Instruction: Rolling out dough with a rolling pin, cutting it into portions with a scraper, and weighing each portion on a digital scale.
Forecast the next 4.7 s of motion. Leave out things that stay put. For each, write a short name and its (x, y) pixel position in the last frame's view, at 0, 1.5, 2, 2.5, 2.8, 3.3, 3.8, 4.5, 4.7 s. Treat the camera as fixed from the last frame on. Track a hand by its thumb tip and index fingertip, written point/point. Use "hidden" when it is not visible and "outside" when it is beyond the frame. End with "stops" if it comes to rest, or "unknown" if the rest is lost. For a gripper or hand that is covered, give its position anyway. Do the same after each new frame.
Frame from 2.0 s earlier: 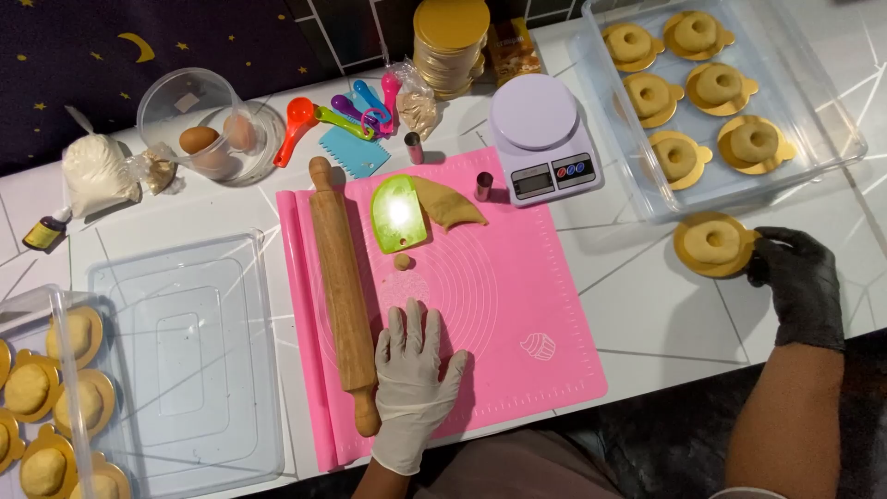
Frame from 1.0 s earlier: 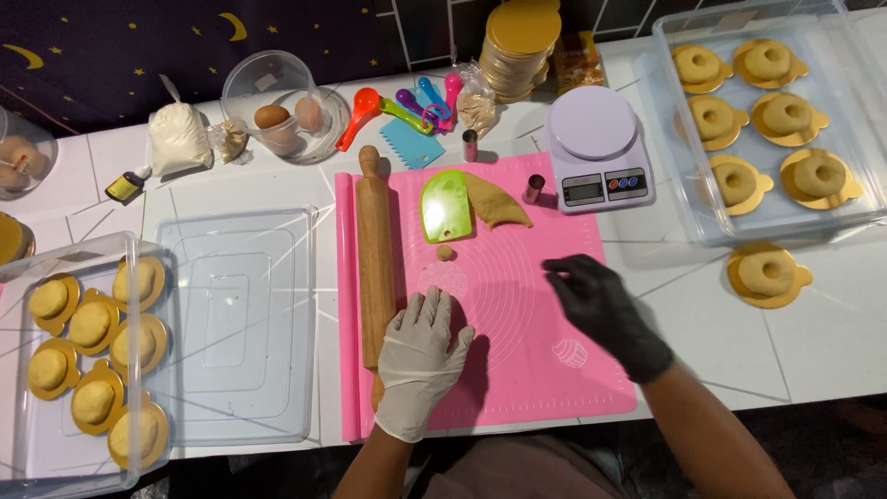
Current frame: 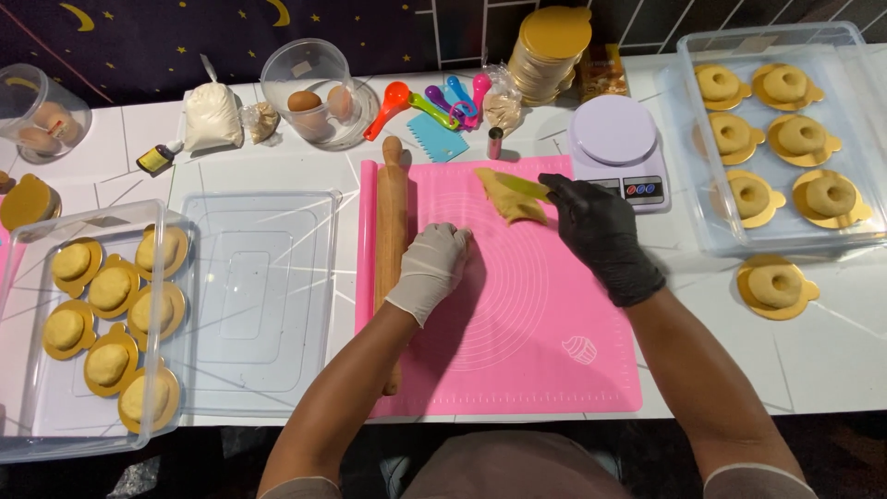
green plastic dough scraper: (521, 186) (511, 205) (504, 188) (507, 195) (511, 196) (513, 224) (567, 236) (515, 207) (499, 209)
strip of dough: hidden hidden hidden hidden hidden (517, 241) (526, 234) (518, 280) (516, 290)
wooden rolling pin: (391, 263) (391, 263) (391, 263) (391, 263) (391, 263) (391, 263) (391, 263) (418, 260) (415, 260)
left hand: (474, 239)/(461, 241) (513, 253)/(509, 212) (508, 252)/(504, 216) (508, 249)/(503, 217) (505, 244)/(499, 220) (492, 242)/(490, 235) (499, 248)/(510, 215) (498, 296)/(496, 291) (489, 318)/(501, 282)
right hand: (552, 194)/(544, 182) (544, 215)/(524, 200) (524, 176)/(519, 179) (538, 208)/(526, 196) (536, 208)/(528, 195) (543, 230)/(533, 221) (591, 252)/(589, 239) (542, 228)/(530, 213) (521, 211)/(511, 190)

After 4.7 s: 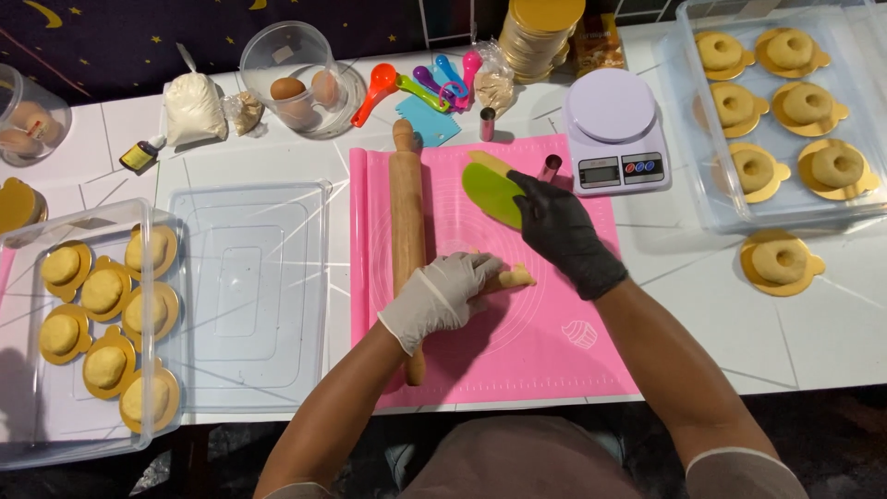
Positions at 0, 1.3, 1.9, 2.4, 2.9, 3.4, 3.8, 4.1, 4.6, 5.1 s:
green plastic dough scraper: (493, 194) (475, 209) stops
strip of dough: (513, 277) (601, 219) (601, 219) (571, 235) (584, 256) (587, 218) (621, 108) stops
wooden rolling pin: (409, 251) (388, 250) stops
left hand: (486, 306)/(498, 269) (467, 276)/(451, 250) (471, 272)/(452, 247) (469, 273)/(456, 249) (467, 274)/(456, 249) (468, 275)/(454, 249) (467, 275)/(456, 246) (467, 276)/(457, 245) (467, 277)/(458, 255) (444, 230)/(439, 193)
right hand: (516, 196)/(505, 175) (607, 232)/(616, 211) (601, 231)/(614, 219) (580, 247)/(564, 223) (561, 258)/(570, 248) (576, 226)/(580, 205) (618, 113)/(620, 89) (639, 128)/(641, 128) (551, 256)/(551, 245) (471, 245)/(498, 198)

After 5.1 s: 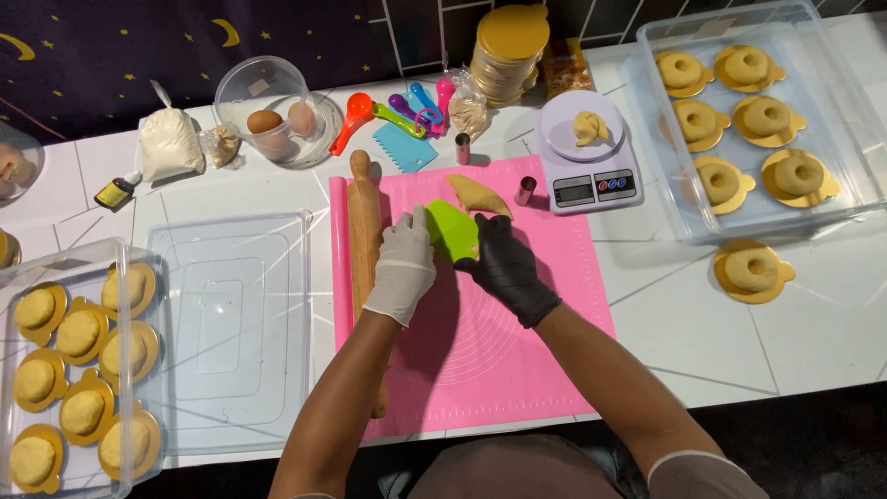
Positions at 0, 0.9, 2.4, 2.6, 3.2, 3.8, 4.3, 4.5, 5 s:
green plastic dough scraper: (452, 230) (463, 240) (586, 312) (589, 307) (589, 296) (582, 290) (580, 291) (575, 292) (529, 299)
wooden rolling pin: (367, 281) (367, 281) (408, 270) (405, 271) (386, 274) stops
left hand: (424, 252)/(418, 216) (452, 263)/(432, 214) (569, 344)/(555, 300) (566, 351)/(561, 292) (598, 336)/(559, 263) (464, 228)/(478, 176) (464, 220)/(470, 199) (464, 218)/(474, 197) (463, 211)/(478, 187)
right hand: (453, 266)/(477, 218) (473, 277)/(502, 233) (618, 324)/(627, 312) (616, 321)/(612, 310) (624, 313)/(622, 310) (596, 299)/(600, 283) (595, 298)/(599, 284) (592, 297)/(596, 284) (536, 284)/(535, 278)

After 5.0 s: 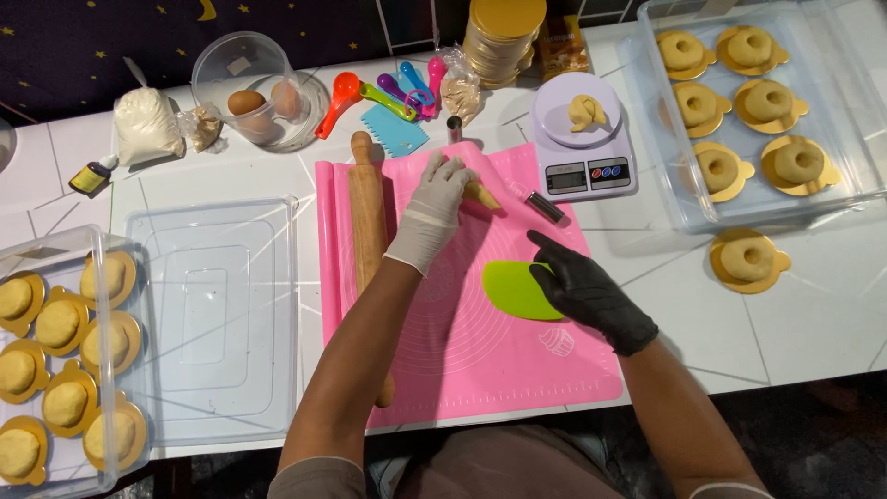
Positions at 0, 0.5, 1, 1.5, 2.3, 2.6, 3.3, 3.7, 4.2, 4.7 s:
green plastic dough scraper: (524, 290) (521, 292) (522, 292) (557, 273) (466, 268) (463, 263) (502, 287) (514, 231) (514, 252) (514, 252)
flat piece of dough: (475, 191) (448, 171) (471, 218) (471, 259) (467, 251) stops
small wedge of dough: hidden hidden hidden hidden hidden hidden (500, 298) (495, 265) (547, 167) (561, 117)
left hand: (457, 197)/(473, 173) (442, 169)/(447, 156) (474, 213)/(485, 199) (474, 244)/(478, 225) (457, 259)/(472, 235) (460, 259)/(476, 234) (459, 244)/(470, 228) (449, 255)/(466, 227) (452, 257)/(468, 233) (456, 255)/(472, 234)
right hand: (531, 274)/(531, 267) (531, 272)/(533, 269) (533, 274)/(529, 263) (577, 266)/(573, 260) (504, 250)/(488, 251) (506, 252)/(478, 249) (540, 273)/(514, 274) (523, 258)/(508, 236) (532, 178)/(547, 159) (546, 185)/(549, 174)

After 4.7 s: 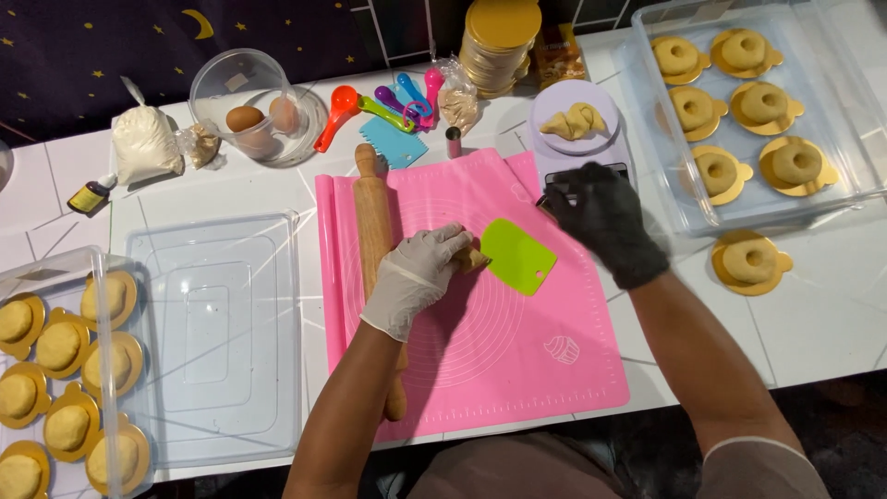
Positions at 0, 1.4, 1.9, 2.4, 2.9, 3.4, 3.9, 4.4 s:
flat piece of dough: (470, 259) (470, 257) (470, 257) (471, 258) (464, 257) (456, 243) (448, 243) (440, 244)
small metal cylinder cutter: (546, 205) hidden hidden (515, 144) stops
left hand: (457, 265)/(472, 243) (456, 264)/(472, 233) (454, 271)/(472, 239) (454, 270)/(475, 238) (456, 270)/(465, 247) (451, 243)/(455, 236) (493, 289)/(475, 243) (500, 299)/(491, 262)
right hand: (545, 193)/(548, 182) (535, 249)/(526, 226) (517, 158)/(507, 145) (514, 138)/(504, 113) (499, 298)/(544, 256) (499, 289)/(541, 254) (511, 296)/(557, 265) (544, 312)/(582, 273)

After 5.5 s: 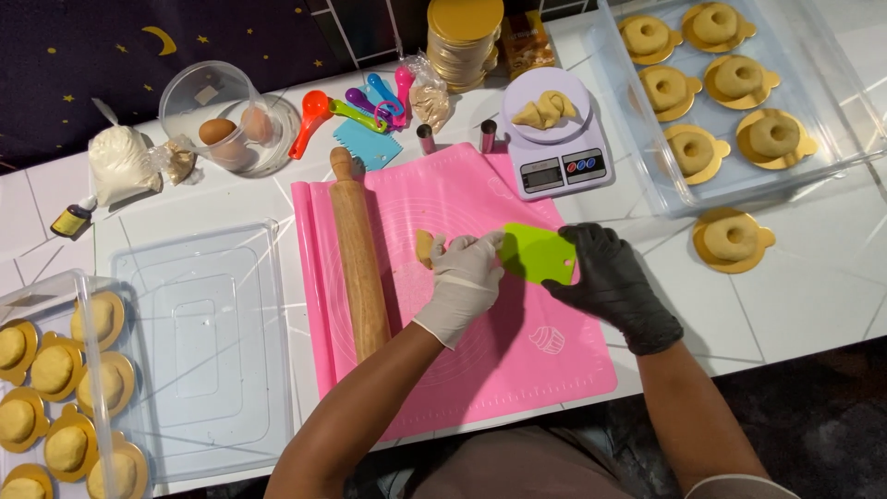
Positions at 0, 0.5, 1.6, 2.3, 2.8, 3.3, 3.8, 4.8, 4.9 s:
green plastic dough scraper: (536, 255) (558, 268) (457, 274) (500, 276) (492, 250) (501, 251) (501, 251) (457, 238) (454, 229)
flat piece of dough: (425, 247) (443, 258) (456, 262) (463, 258) (450, 255) (427, 232) (428, 230) (423, 209) (423, 210)
small scrap of dough: hidden hidden hidden (479, 295) (478, 294) (515, 218) (541, 111) stops
left hand: (504, 273)/(498, 242) (439, 278)/(458, 239) (454, 271)/(469, 244) (449, 258)/(462, 240) (449, 262)/(453, 243) (421, 240)/(419, 219) (418, 245)/(424, 218) (424, 215)/(414, 202) (423, 214)/(413, 203)
right hand: (549, 285)/(563, 231) (570, 276)/(571, 262) (474, 262)/(463, 265) (508, 276)/(496, 274) (486, 285)/(489, 247) (507, 230)/(512, 210) (536, 143)/(537, 142) (474, 245)/(484, 220) (471, 239)/(478, 214)

